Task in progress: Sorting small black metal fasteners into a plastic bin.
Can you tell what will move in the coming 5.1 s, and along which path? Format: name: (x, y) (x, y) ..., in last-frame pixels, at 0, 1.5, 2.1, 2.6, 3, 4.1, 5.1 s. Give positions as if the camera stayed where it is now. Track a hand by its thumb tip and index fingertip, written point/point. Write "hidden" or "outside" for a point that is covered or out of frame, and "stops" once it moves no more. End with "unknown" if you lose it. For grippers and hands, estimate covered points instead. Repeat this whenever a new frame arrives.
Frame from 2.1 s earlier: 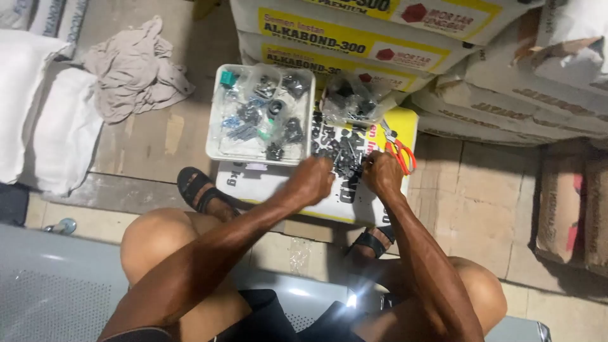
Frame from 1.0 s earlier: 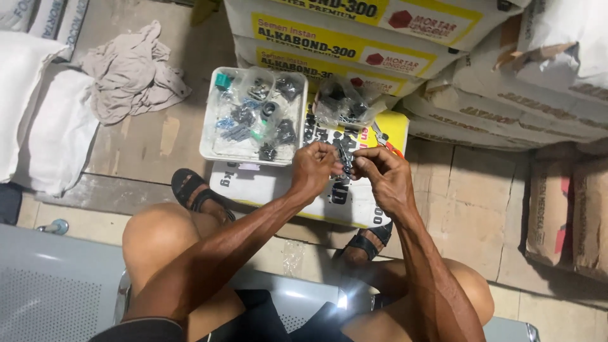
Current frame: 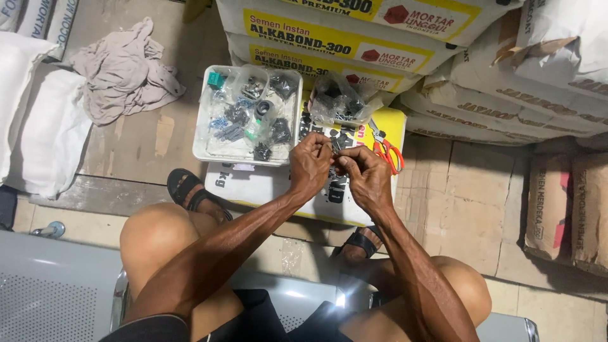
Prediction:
small black metal fastener: hidden hidden (336, 165) (332, 156) (332, 156) (317, 139) hidden
left hand: (327, 145)/(330, 144) (313, 185)/(316, 179) (316, 179)/(319, 174) (322, 148)/(321, 145) (323, 147)/(323, 143) (320, 137)/(326, 138) (318, 186)/(321, 187)
right hand: (339, 158)/(336, 154) (320, 169)/(320, 165) (337, 167)/(336, 165) (342, 161)/(334, 153) (339, 161)/(332, 154) (335, 160)/(334, 156) (341, 167)/(334, 164)

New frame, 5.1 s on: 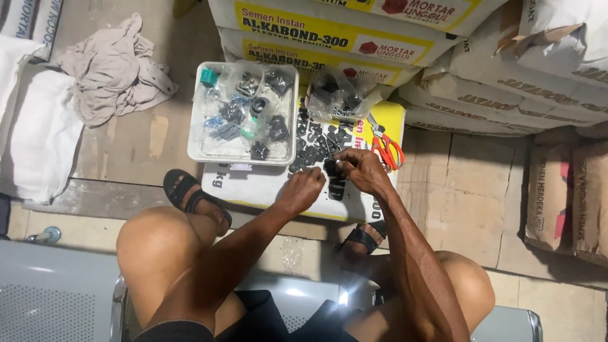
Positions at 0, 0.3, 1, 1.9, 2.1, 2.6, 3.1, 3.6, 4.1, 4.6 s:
small black metal fastener: (335, 159) (341, 153) (338, 151) (346, 147) (342, 146) (345, 146) hidden hidden hidden hidden
small black metal fastener: hidden hidden hidden hidden hidden hidden hidden hidden (346, 156) (360, 151)
left hand: (316, 183)/(319, 184) (319, 181)/(319, 182) (328, 140)/(327, 135) (336, 140)/(339, 137) (331, 143)/(338, 141) (337, 147)/(345, 144) (340, 141)/(341, 126) (327, 157)/(326, 163) (318, 180)/(320, 179) (336, 164)/(337, 158)
right hand: (340, 163)/(332, 160) (345, 158)/(341, 153) (345, 159)/(340, 148) (353, 152)/(348, 145) (353, 154)/(345, 147) (351, 151)/(346, 142) (341, 149)/(344, 148) (348, 162)/(346, 162) (349, 163)/(347, 158) (366, 153)/(363, 144)

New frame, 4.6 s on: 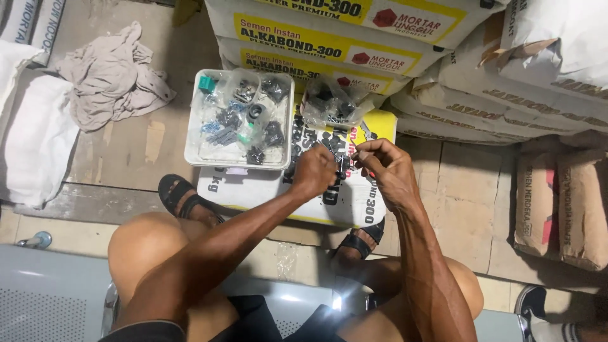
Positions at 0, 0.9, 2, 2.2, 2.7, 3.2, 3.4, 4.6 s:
small black metal fastener: (355, 154) (337, 140) (331, 140) hidden hidden hidden hidden hidden
small black metal fastener: hidden hidden hidden hidden hidden (337, 163) (343, 159) (332, 151)
left hand: (332, 167)/(332, 161) (326, 130)/(325, 126) (320, 144)/(330, 143) (322, 131)/(321, 133) (315, 183)/(319, 182) (320, 181)/(320, 180) (319, 178)/(321, 176) (321, 142)/(322, 138)
right hand: (361, 155)/(358, 147) (346, 146)/(343, 136) (333, 146)/(334, 141) (324, 149)/(323, 148) (335, 171)/(336, 167) (340, 167)/(340, 165) (346, 164)/(346, 159) (339, 159)/(335, 148)

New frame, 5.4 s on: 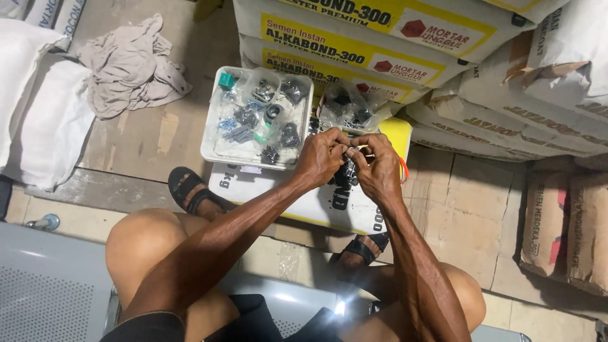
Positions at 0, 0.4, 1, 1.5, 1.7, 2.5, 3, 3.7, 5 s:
small black metal fastener: hidden hidden hidden (355, 167) (365, 163) (355, 154) (358, 153) (345, 160) hidden
left hand: (341, 145)/(348, 143) (336, 134)/(335, 131) (326, 181)/(332, 179) (329, 181)/(331, 181) (332, 166)/(336, 167) (345, 146)/(345, 140) (351, 155)/(356, 152) (343, 181)/(342, 175) (322, 183)/(323, 183)
right hand: (351, 149)/(354, 142) (340, 157)/(339, 153) (346, 180)/(346, 176) (358, 171)/(355, 163) (372, 169)/(366, 159) (361, 170)/(359, 156) (362, 160)/(359, 150) (345, 166)/(346, 160) (352, 175)/(351, 175)

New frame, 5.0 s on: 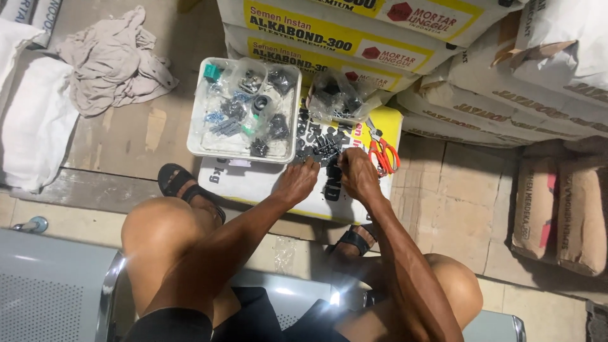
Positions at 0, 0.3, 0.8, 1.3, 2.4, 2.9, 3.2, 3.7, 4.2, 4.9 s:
small black metal fastener: hidden (350, 153) (346, 147) (339, 145) (331, 146) hidden hidden hidden hidden hidden
small black metal fastener: hidden hidden hidden hidden hidden hidden hidden hidden (348, 156) (336, 153)
left hand: (313, 174)/(314, 174) (330, 169)/(333, 167) (329, 137)/(328, 131) (329, 136)/(327, 131) (320, 150)/(328, 143) (311, 181)/(310, 176) (324, 177)/(329, 171) (326, 176)/(329, 174) (329, 167)/(333, 167) (328, 145)/(327, 141)
right hand: (342, 165)/(342, 165) (356, 157)/(352, 151) (353, 154)/(350, 142) (346, 153)/(342, 144) (336, 151)/(337, 145) (351, 147)/(350, 143) (355, 170)/(349, 161) (345, 165)/(343, 160) (352, 158)/(346, 154) (346, 159)/(340, 151)

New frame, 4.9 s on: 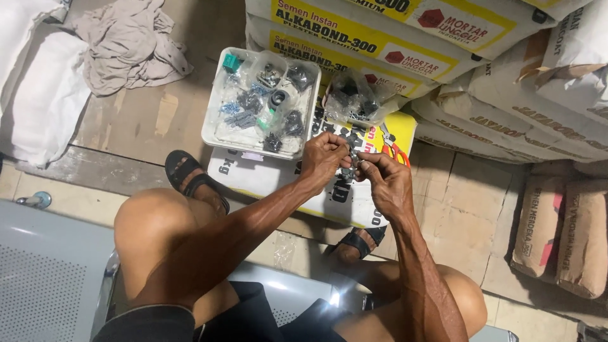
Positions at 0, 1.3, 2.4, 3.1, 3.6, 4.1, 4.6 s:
small black metal fastener: hidden hidden (362, 162) (376, 166) (367, 154) stops
left hand: (346, 147)/(345, 144) (327, 181)/(324, 182) (346, 180)/(345, 182) (358, 153)/(359, 151) (354, 142)/(354, 135) (359, 142)/(357, 136) (355, 147)/(358, 143)
right hand: (364, 164)/(358, 155) (372, 155)/(372, 149) (366, 168)/(361, 161) (386, 174)/(380, 162) (378, 159)/(373, 149) (377, 157)/(372, 149) (373, 162)/(368, 154)

